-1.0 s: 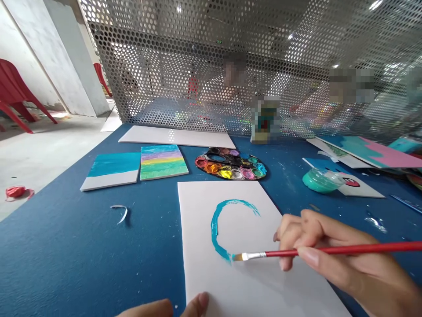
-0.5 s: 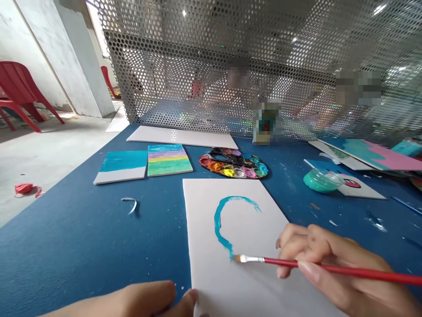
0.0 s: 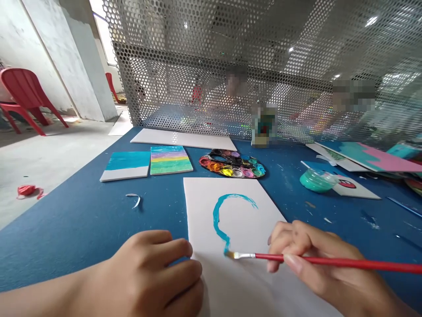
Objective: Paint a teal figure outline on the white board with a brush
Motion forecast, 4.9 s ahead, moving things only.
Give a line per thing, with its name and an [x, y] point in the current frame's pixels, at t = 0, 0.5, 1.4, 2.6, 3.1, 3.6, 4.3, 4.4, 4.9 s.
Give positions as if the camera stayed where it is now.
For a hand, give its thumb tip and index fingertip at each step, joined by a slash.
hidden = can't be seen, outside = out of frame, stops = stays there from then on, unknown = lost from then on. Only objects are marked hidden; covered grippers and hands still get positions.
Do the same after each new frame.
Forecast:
red-handled paintbrush: [326, 262] [323, 260] [322, 265] hidden hidden hidden [344, 188] [343, 186] [342, 195]
left hand: outside/[202, 298] [202, 278]/[205, 280] [200, 264]/[201, 274] [201, 265]/[202, 275] [199, 264]/[200, 274] [196, 264]/[197, 277] [192, 257]/[206, 271] [191, 259]/[206, 274] [200, 258]/[199, 276]
right hand: [282, 246]/[291, 274] [281, 247]/[293, 278] [286, 263]/[297, 292] unknown

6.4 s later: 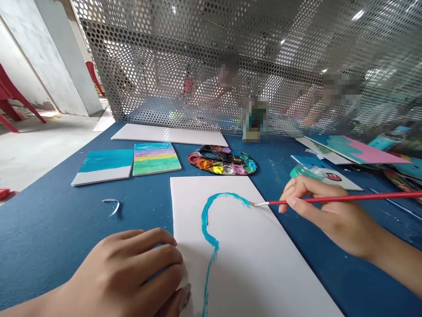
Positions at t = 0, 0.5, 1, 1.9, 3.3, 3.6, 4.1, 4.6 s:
red-handled paintbrush: [333, 199] [334, 199] [335, 207] [334, 209] [334, 221] [334, 223] [332, 223] [341, 228]
right hand: [283, 195]/[294, 214] [289, 192]/[301, 212] [286, 202]/[302, 221] [296, 201]/[315, 225] [311, 211]/[327, 230] [307, 215]/[324, 233] [305, 215]/[321, 234] [311, 221]/[327, 243]

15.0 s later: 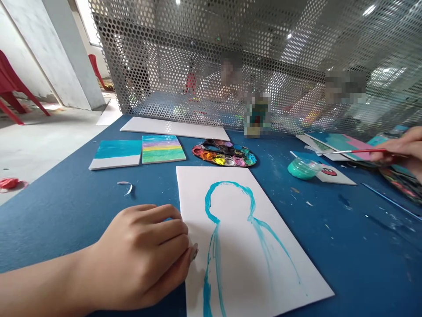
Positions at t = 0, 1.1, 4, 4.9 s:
red-handled paintbrush: [376, 151] [358, 144] [345, 196] [354, 138]
right hand: [370, 147]/[394, 154] [320, 140]/[331, 154] [334, 180]/[327, 192] [332, 133]/[329, 134]

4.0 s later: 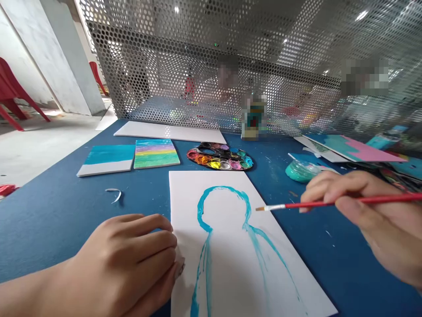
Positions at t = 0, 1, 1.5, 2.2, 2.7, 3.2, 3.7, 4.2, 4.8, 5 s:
red-handled paintbrush: [343, 203] [352, 140] [359, 140] [376, 139] [340, 184] [341, 182] [337, 184] [331, 189] [324, 191] [323, 192]
left hand: [176, 254]/[177, 267] [175, 254]/[177, 268] [177, 253]/[179, 266] [176, 251]/[181, 263] [173, 254]/[174, 272] [168, 257]/[174, 272] [177, 258]/[173, 275] stops
right hand: [331, 186]/[324, 199] [329, 135]/[326, 136] unknown

